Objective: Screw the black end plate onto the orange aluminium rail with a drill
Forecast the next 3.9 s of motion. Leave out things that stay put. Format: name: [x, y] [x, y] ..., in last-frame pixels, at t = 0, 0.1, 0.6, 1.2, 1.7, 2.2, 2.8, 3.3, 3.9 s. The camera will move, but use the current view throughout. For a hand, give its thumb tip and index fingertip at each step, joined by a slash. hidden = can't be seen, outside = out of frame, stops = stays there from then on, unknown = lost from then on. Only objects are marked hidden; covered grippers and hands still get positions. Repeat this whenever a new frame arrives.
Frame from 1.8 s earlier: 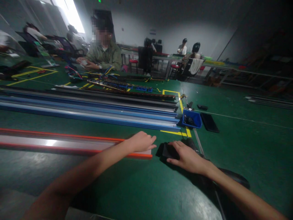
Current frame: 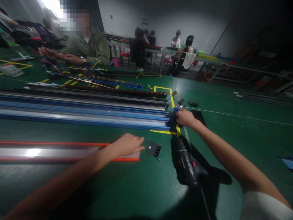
black end plate: [154, 149] [154, 149] [154, 149] [154, 149] [154, 149] [154, 150] [154, 148] [143, 152] [143, 149]
left hand: [143, 148]/[139, 144] [143, 148]/[139, 144] [144, 148]/[140, 143] [143, 147]/[140, 142] [143, 148]/[140, 142] [145, 148]/[139, 142] [146, 146]/[140, 143] [146, 144]/[140, 140] [145, 155]/[146, 145]
right hand: [177, 119]/[176, 119] [177, 118]/[177, 119] [176, 115]/[178, 118] [169, 139]/[171, 142] [164, 150]/[162, 143] [163, 152]/[160, 151] [158, 155]/[160, 154] [147, 160]/[144, 153] [144, 163]/[139, 154]

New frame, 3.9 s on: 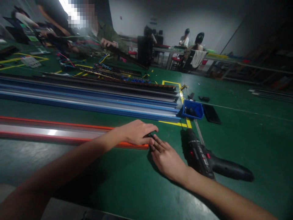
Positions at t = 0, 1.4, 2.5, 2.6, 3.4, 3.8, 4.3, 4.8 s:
black cordless drill: [201, 156] [201, 156] outside [269, 140] [203, 149] [202, 148] [202, 149] [204, 150]
left hand: [155, 143]/[155, 134] [167, 155]/[168, 154] [166, 119]/[163, 115] [164, 116]/[160, 113] [157, 118]/[152, 114] [156, 119]/[149, 114] [155, 119]/[148, 113] [154, 120]/[146, 113]
right hand: [152, 153]/[147, 144] [225, 176]/[210, 153] [257, 169]/[239, 145] [255, 164]/[235, 142] [203, 164]/[190, 158] [202, 160]/[184, 154] [204, 163]/[189, 159] [207, 166]/[196, 163]

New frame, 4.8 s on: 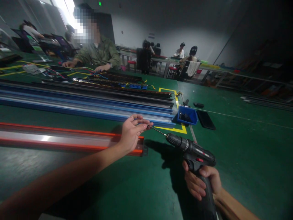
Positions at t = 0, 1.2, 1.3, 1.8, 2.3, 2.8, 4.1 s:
black cordless drill: [197, 155] [196, 154] [196, 153] [196, 153] [196, 153] [195, 153] [224, 153]
small screw: [150, 126] [151, 126] [151, 126] [151, 125] [151, 126] [151, 128] [168, 109]
left hand: [148, 125]/[141, 118] [150, 124]/[143, 118] [150, 124]/[143, 118] [150, 123]/[143, 118] [150, 122]/[143, 119] [151, 124]/[144, 118] [183, 161]/[183, 160]
right hand: [201, 172]/[189, 169] [199, 171]/[188, 167] [199, 171]/[187, 167] [199, 170]/[187, 167] [198, 170]/[188, 167] [198, 170]/[188, 168] [230, 174]/[214, 168]

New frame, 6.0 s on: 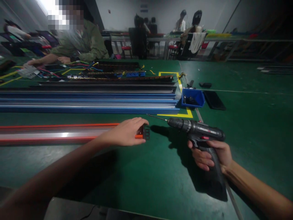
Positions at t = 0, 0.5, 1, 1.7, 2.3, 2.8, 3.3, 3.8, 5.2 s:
black cordless drill: [203, 133] [201, 133] [204, 139] [205, 140] [204, 140] [203, 139] [201, 138] stops
small screw: [148, 115] [146, 120] [147, 133] [146, 138] [146, 139] [146, 138] hidden hidden hidden
left hand: [145, 141]/[147, 127] [143, 140]/[146, 121] [143, 141]/[147, 122] [143, 140]/[146, 126] [143, 140]/[146, 127] [143, 140]/[147, 126] [143, 139]/[145, 133] stops
right hand: [207, 142]/[192, 146] [202, 145]/[189, 146] [207, 157]/[194, 156] [207, 160]/[195, 159] [208, 160]/[196, 160] [208, 160]/[194, 158] [206, 153]/[195, 155] [205, 155]/[194, 157] [203, 153]/[197, 158]

